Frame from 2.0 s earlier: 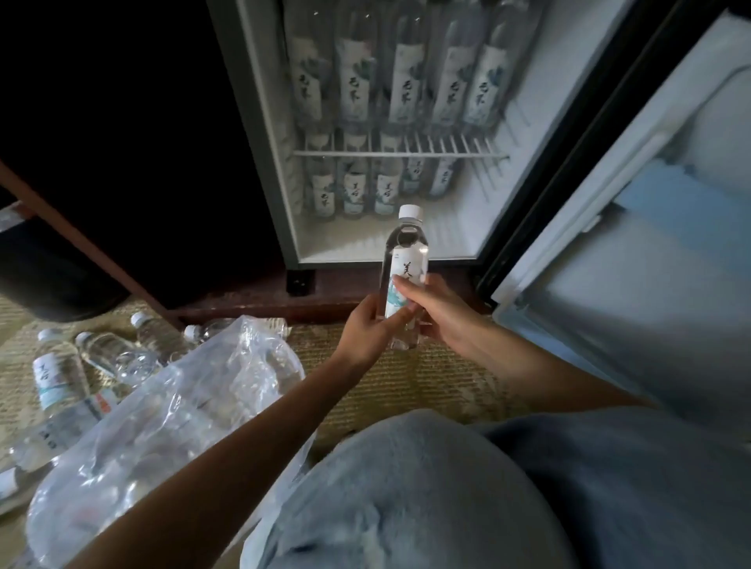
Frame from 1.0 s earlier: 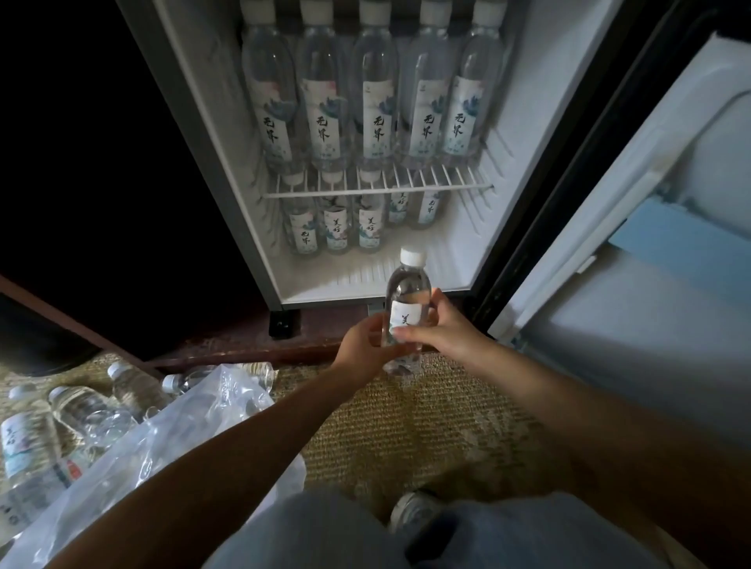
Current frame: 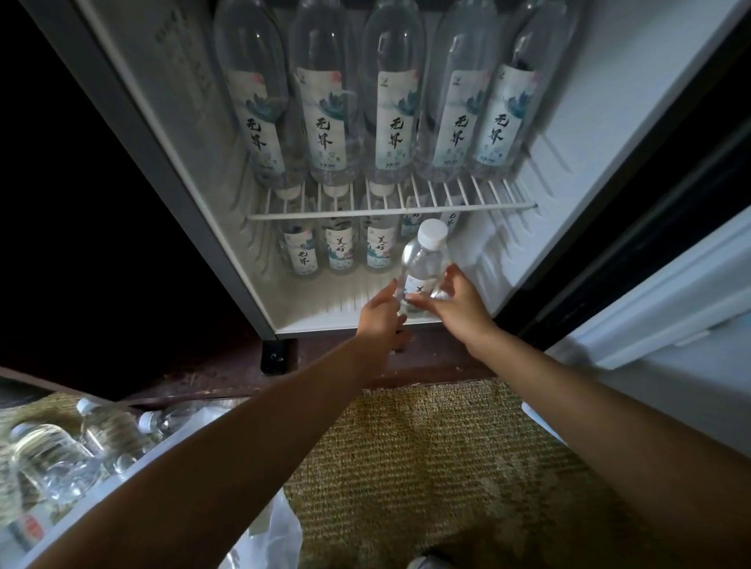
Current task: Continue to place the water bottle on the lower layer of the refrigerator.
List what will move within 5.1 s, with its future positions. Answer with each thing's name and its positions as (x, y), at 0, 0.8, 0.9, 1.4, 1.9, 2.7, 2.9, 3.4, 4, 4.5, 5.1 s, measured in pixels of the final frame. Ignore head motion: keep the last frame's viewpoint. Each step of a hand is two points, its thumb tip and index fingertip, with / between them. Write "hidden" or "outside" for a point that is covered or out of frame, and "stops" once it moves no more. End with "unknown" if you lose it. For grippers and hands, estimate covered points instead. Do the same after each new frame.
clear water bottle with white cap: (421, 270) (421, 245) (419, 239) (420, 235) (418, 227) stops
clear plastic wrapping: (164, 475) (164, 475) (164, 475) (164, 475) (164, 475) (164, 475) (164, 475) (164, 475) (222, 527) (129, 498) (158, 494)
left hand: (400, 303)/(399, 281) (418, 267)/(412, 258) (417, 260)/(407, 252) (415, 261)/(412, 249) (388, 313)/(383, 297) (113, 497)/(140, 451) (83, 553)/(106, 504) (61, 549)/(44, 500) outside outside outside
right hand: (401, 299)/(421, 267) (428, 252)/(428, 254) (426, 243)/(426, 245) (422, 221)/(409, 240) (381, 285)/(367, 305) (168, 454)/(162, 464) (132, 514)/(134, 522) (113, 471)/(105, 465) (119, 479)/(110, 443) (93, 450)/(109, 423) outside

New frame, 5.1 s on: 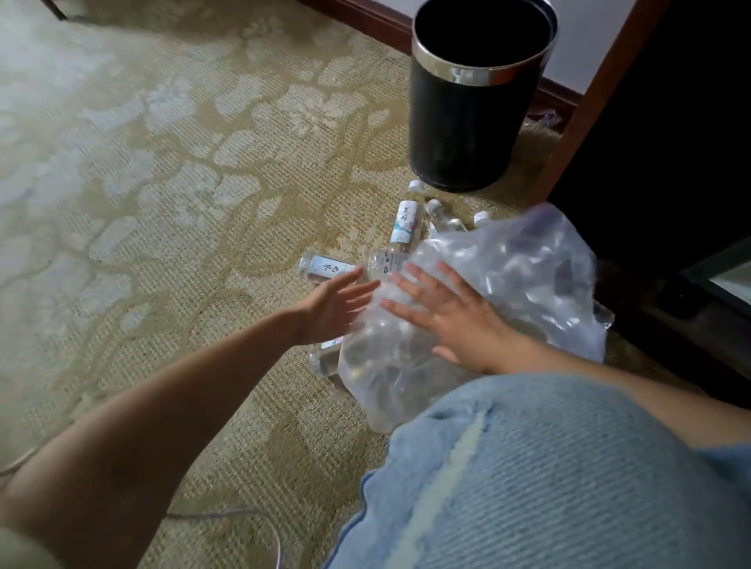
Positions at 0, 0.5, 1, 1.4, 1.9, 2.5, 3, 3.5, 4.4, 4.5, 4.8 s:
clear plastic wrapping: (475, 311) (494, 346) (458, 307) (322, 315) (281, 303) stops
clear water bottle with white cap: (331, 355) (350, 353) (317, 326) (229, 149) (476, 208) outside outside outside outside outside outside
left hand: (370, 274)/(380, 287) (370, 357)/(369, 338) (340, 338)/(324, 338) (272, 152)/(238, 163) (516, 220)/(484, 228) outside outside outside outside outside outside
right hand: (440, 344)/(387, 293) (471, 342)/(457, 323) (507, 280)/(504, 299) (418, 318)/(410, 327) (513, 220)/(490, 244) outside outside outside outside outside outside

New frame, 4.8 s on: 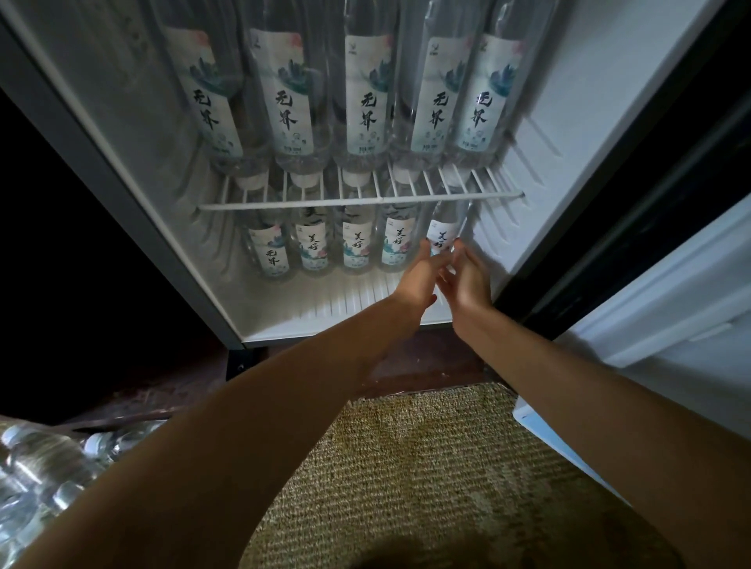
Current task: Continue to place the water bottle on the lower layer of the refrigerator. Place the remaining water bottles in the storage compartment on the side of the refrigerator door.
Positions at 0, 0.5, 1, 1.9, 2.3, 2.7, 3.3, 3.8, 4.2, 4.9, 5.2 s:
clear water bottle with white cap: (127, 440) (127, 440) (127, 440) (127, 440) (148, 447) (155, 459) (150, 528) (112, 529) (59, 445) (635, 393) (706, 406)
left hand: (452, 253)/(439, 241) (432, 266)/(420, 248) (238, 437)/(249, 404) outside (101, 522)/(110, 521) (119, 526)/(124, 504) (124, 549)/(137, 512) (106, 552)/(118, 500) (54, 510)/(61, 398) (667, 514)/(655, 350) (747, 486)/(730, 368)
right hand: (453, 250)/(435, 249) (430, 275)/(429, 255) (346, 325)/(336, 317) (39, 520)/(60, 488) (144, 483)/(161, 414) (140, 500)/(178, 436) (137, 535)/(169, 494) (49, 541)/(113, 527) outside/(60, 399) (622, 478)/(609, 364) (698, 477)/(694, 381)

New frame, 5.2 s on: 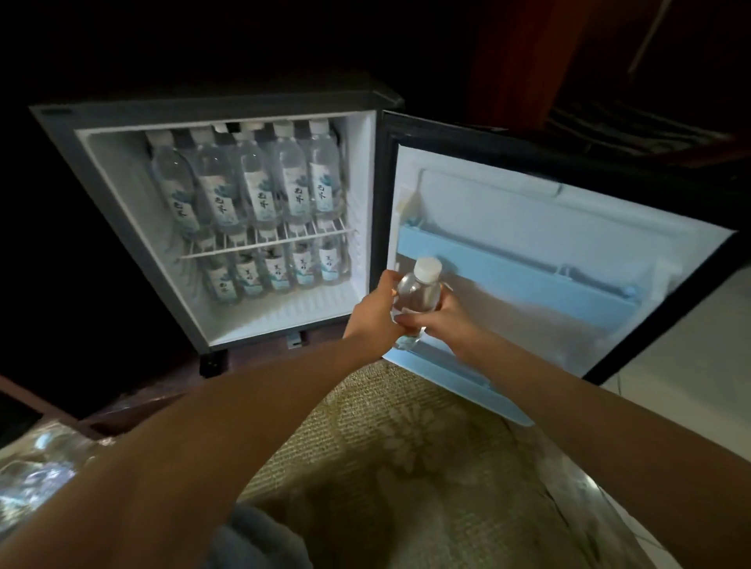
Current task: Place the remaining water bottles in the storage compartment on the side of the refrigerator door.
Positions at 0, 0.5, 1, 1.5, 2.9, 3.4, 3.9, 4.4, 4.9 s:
clear water bottle with white cap: (414, 303) (425, 318) (426, 307) (417, 302) (418, 310) stops
clear water bottle with white cap: (65, 446) (65, 446) (65, 446) (65, 446) (65, 446) (65, 446) (65, 446) (71, 453) (96, 464)
left hand: (418, 325)/(405, 281) (425, 337)/(414, 308) (421, 339)/(417, 336) (415, 329)/(402, 343) (246, 297)/(247, 290) outside (45, 508)/(59, 496) (81, 496)/(87, 482) (95, 469)/(96, 463)
right hand: (395, 323)/(405, 293) (408, 334)/(426, 307) (405, 321)/(446, 292) (405, 317)/(433, 302) (293, 330)/(307, 323) (67, 401)/(87, 384) (55, 485)/(64, 464) (115, 474)/(76, 440) (104, 500)/(113, 456)

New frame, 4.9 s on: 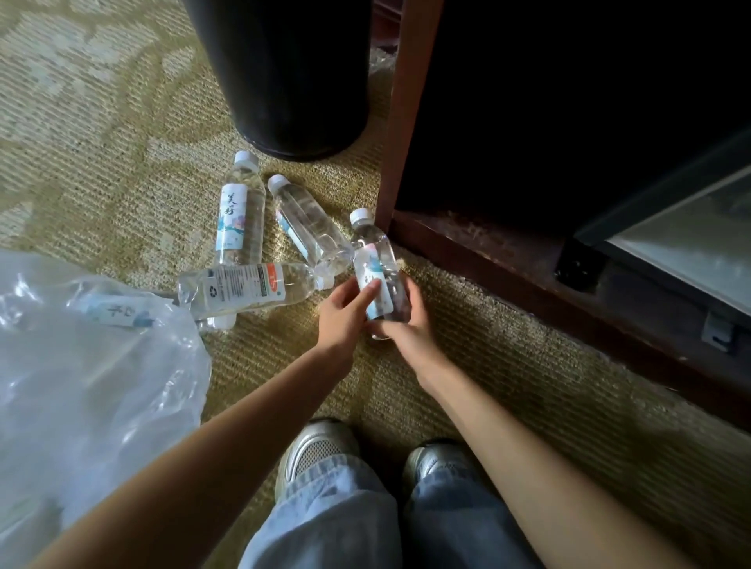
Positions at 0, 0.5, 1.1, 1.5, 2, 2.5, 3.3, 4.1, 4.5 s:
clear water bottle with white cap: (379, 276) (376, 309) (419, 297) outside hidden hidden hidden hidden hidden
left hand: (379, 283)/(378, 273) (378, 304)/(380, 306) (427, 307)/(409, 272) outside unknown
right hand: (367, 323)/(389, 273) (373, 293)/(366, 313) (423, 280)/(405, 289) outside/(650, 221) unknown

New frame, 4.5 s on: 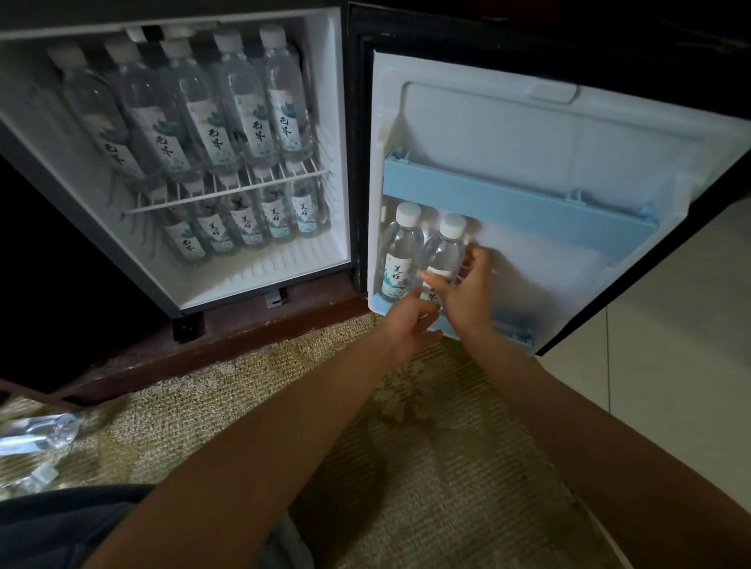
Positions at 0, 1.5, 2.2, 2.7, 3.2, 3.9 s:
clear water bottle with red-marked label: (23, 483) (23, 483) (23, 483) (23, 483) outside (57, 514)
left hand: (439, 315)/(432, 287) (220, 243)/(234, 247) outside outside outside (36, 505)/(20, 499)
right hand: (419, 271)/(459, 246) (311, 291)/(310, 290) outside outside (7, 491)/(14, 504) (64, 488)/(55, 508)

